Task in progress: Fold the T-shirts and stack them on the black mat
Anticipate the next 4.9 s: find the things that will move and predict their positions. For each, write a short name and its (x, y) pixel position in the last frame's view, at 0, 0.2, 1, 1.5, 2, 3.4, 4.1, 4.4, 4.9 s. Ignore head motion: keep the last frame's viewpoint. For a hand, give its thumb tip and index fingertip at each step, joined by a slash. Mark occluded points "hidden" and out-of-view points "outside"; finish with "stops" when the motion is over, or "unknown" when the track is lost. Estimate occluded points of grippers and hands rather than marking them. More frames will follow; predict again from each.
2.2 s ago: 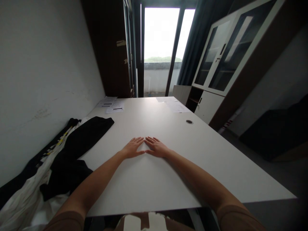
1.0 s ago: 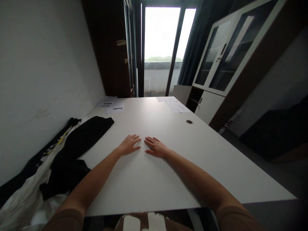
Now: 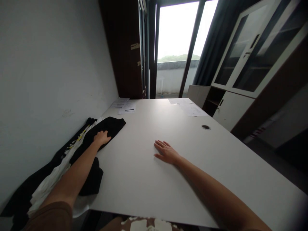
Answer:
black T-shirt with pink lettering: (92, 144) (94, 146) (131, 152) (135, 150) (141, 157) (146, 146) (148, 144) (151, 138) (150, 144)
left hand: (110, 137)/(107, 133) (96, 134)/(91, 132) (151, 142)/(155, 138) (130, 162)/(127, 160) (131, 145)/(132, 146) (129, 127)/(130, 127) (143, 127)/(143, 126) (125, 122)/(124, 121) (137, 143)/(139, 145)
right hand: (155, 156)/(154, 144) (156, 156)/(154, 144) (161, 146)/(158, 144) (150, 145)/(149, 138) (138, 143)/(137, 134) unknown

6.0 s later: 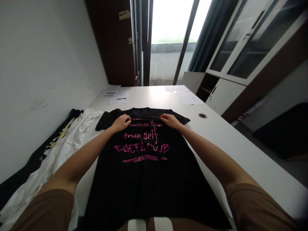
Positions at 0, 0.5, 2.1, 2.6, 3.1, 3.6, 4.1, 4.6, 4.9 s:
black T-shirt with pink lettering: (143, 153) (145, 148) (145, 146) (144, 148) (145, 147) (145, 145) (144, 143) stops
left hand: (131, 122)/(132, 122) (138, 116)/(136, 112) (112, 110)/(112, 111) (117, 116)/(115, 116) (108, 111)/(103, 110) (129, 114)/(129, 113) (208, 192)/(214, 186) (211, 178)/(219, 171) (164, 131)/(164, 127)
right hand: (160, 119)/(159, 119) (159, 113)/(160, 109) (186, 104)/(185, 106) (184, 111)/(183, 109) (190, 112)/(188, 108) (188, 109)/(188, 106) (181, 106)/(183, 102) (194, 109)/(195, 109) (175, 112)/(175, 109)

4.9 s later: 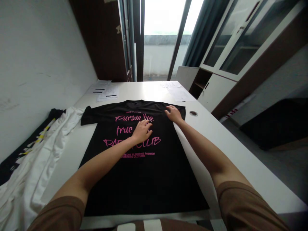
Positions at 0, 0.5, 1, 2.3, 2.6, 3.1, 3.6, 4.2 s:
left hand: (152, 131)/(153, 126) (126, 115)/(124, 110) (116, 117)/(114, 113) (130, 140)/(128, 131) (110, 139)/(106, 130) (135, 128)/(133, 121) (111, 129)/(108, 124) (112, 161)/(116, 147)
right hand: (165, 111)/(166, 107) (146, 115)/(148, 111) (154, 113)/(157, 109) (153, 146)/(153, 134) (159, 145)/(161, 134) (136, 127)/(140, 120) (156, 126)/(161, 119) (161, 157)/(160, 143)

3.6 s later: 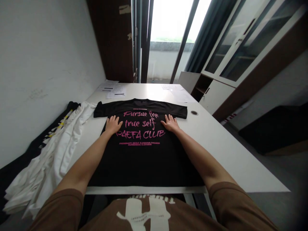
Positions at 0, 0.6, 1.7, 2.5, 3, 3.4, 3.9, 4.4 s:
left hand: (122, 122)/(119, 118) (125, 147)/(128, 136) (129, 174)/(135, 156) (99, 177)/(102, 161) (92, 175)/(97, 160) (123, 144)/(122, 134) (141, 123)/(140, 116) (132, 115)/(129, 111)
right hand: (161, 121)/(166, 116) (167, 146)/(166, 135) (160, 170)/(156, 153) (182, 175)/(179, 159) (201, 175)/(193, 161) (166, 145)/(164, 134) (141, 120)/(142, 114) (151, 114)/(154, 110)

